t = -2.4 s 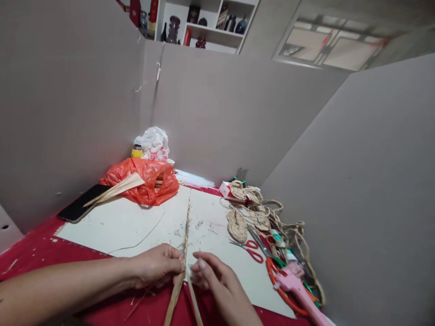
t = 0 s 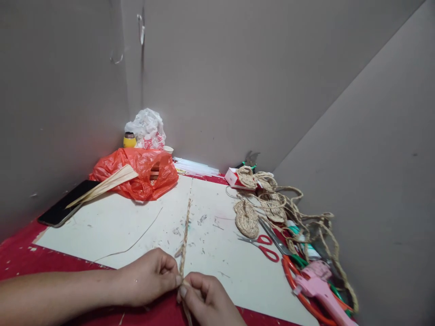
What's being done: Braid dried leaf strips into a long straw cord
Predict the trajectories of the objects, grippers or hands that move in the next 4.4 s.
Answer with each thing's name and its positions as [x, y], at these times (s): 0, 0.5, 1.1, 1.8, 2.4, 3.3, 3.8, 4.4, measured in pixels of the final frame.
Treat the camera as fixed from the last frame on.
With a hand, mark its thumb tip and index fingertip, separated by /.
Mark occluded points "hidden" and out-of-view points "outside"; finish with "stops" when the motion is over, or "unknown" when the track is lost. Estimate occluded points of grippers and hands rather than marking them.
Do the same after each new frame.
braided straw cord: [184, 250] [182, 253] [185, 257] [182, 260] [181, 261] [183, 259] [183, 259] [186, 248]
left hand: [185, 279]/[177, 294] [184, 284]/[175, 297] [190, 291]/[178, 297] [179, 291]/[170, 305] outside [189, 291]/[183, 312] [187, 286]/[181, 299] [184, 286]/[180, 288]
right hand: [176, 286]/[180, 303] [183, 292]/[191, 314] [181, 321]/outside [179, 282]/[188, 319] [175, 288]/[170, 306] [179, 297]/[170, 323] [214, 233]/[212, 238] [188, 202]/[192, 210]

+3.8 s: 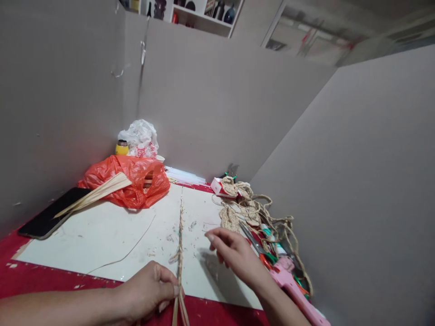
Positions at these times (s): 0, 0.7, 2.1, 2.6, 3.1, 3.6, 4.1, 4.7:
braided straw cord: [180, 263] [180, 254] [179, 255] [180, 229] [180, 202] [178, 197] [189, 208] [194, 218]
left hand: [185, 288]/[179, 302] [181, 290]/[176, 294] [179, 290]/[176, 291] [179, 260]/[179, 266] [186, 212]/[184, 216] [183, 202]/[180, 208] [186, 219]/[185, 224] [182, 229]/[179, 231]
right hand: [207, 236]/[205, 242] [180, 210]/[184, 217] [188, 210]/[192, 219] unknown

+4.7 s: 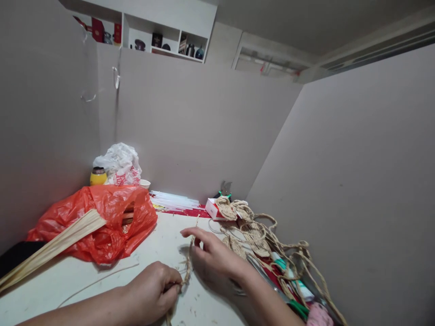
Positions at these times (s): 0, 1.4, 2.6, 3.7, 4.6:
braided straw cord: [188, 270] [177, 247] [168, 246] [180, 253] [179, 257]
left hand: [173, 291]/[168, 297] [179, 253]/[180, 248] [170, 255]/[179, 258] [174, 266]/[181, 274] [170, 266]/[177, 264]
right hand: [197, 248]/[184, 241] [188, 240]/[185, 249] [182, 240]/[178, 246] [183, 255]/[185, 254] [181, 250]/[187, 254]

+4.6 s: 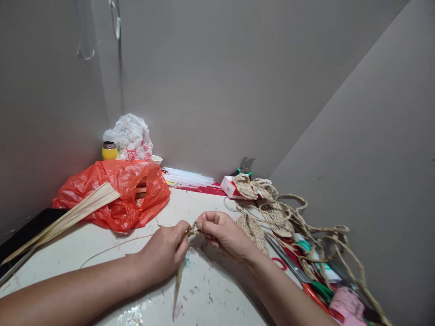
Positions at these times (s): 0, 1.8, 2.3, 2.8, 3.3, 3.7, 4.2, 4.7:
braided straw cord: [192, 232] [187, 200] [186, 201] [186, 201] [189, 199] stops
left hand: [183, 239]/[190, 237] [186, 193]/[187, 197] [187, 195]/[189, 200] [188, 201]/[185, 201] [192, 200]/[187, 199] [193, 200]/[189, 200] [194, 199]/[185, 201] [194, 201]/[190, 200]
right hand: [195, 226]/[201, 229] [185, 186]/[186, 187] [188, 188]/[189, 188] [186, 200]/[186, 206] [189, 203]/[193, 207] [194, 204]/[194, 210] [189, 207]/[191, 218] [201, 192]/[197, 197]

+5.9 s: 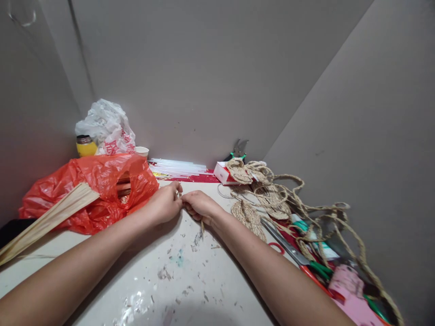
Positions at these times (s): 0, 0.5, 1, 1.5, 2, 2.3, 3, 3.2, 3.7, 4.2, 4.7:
left hand: [180, 203]/[184, 195] [186, 207]/[189, 184] [181, 198]/[181, 205] [182, 201]/[177, 206] [181, 201]/[175, 205] [183, 202]/[175, 203] [184, 202]/[178, 204] [184, 202]/[177, 204] [185, 203]/[179, 205] stops
right hand: [180, 201]/[186, 205] [181, 202]/[189, 203] [179, 200]/[182, 205] [182, 205]/[184, 211] [184, 207]/[184, 214] unknown

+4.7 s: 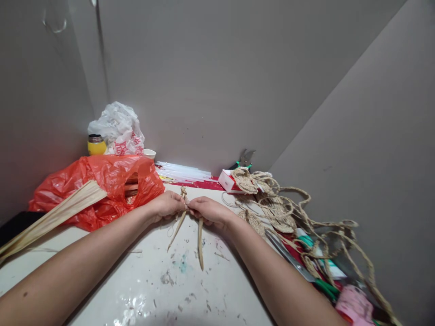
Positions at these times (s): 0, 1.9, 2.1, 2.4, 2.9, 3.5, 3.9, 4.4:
braided straw cord: [184, 200] hidden [181, 203] [182, 204] [180, 242] hidden hidden hidden
wide dried leaf: [61, 213] hidden [71, 205] [40, 248] [128, 234] [144, 243] [142, 243] [137, 245]
left hand: [190, 208]/[185, 211] [103, 206]/[104, 202] [72, 210]/[70, 201] [68, 217]/[67, 212] [148, 202]/[143, 196] [167, 215]/[166, 206] [166, 214]/[172, 210] [169, 213]/[174, 216]

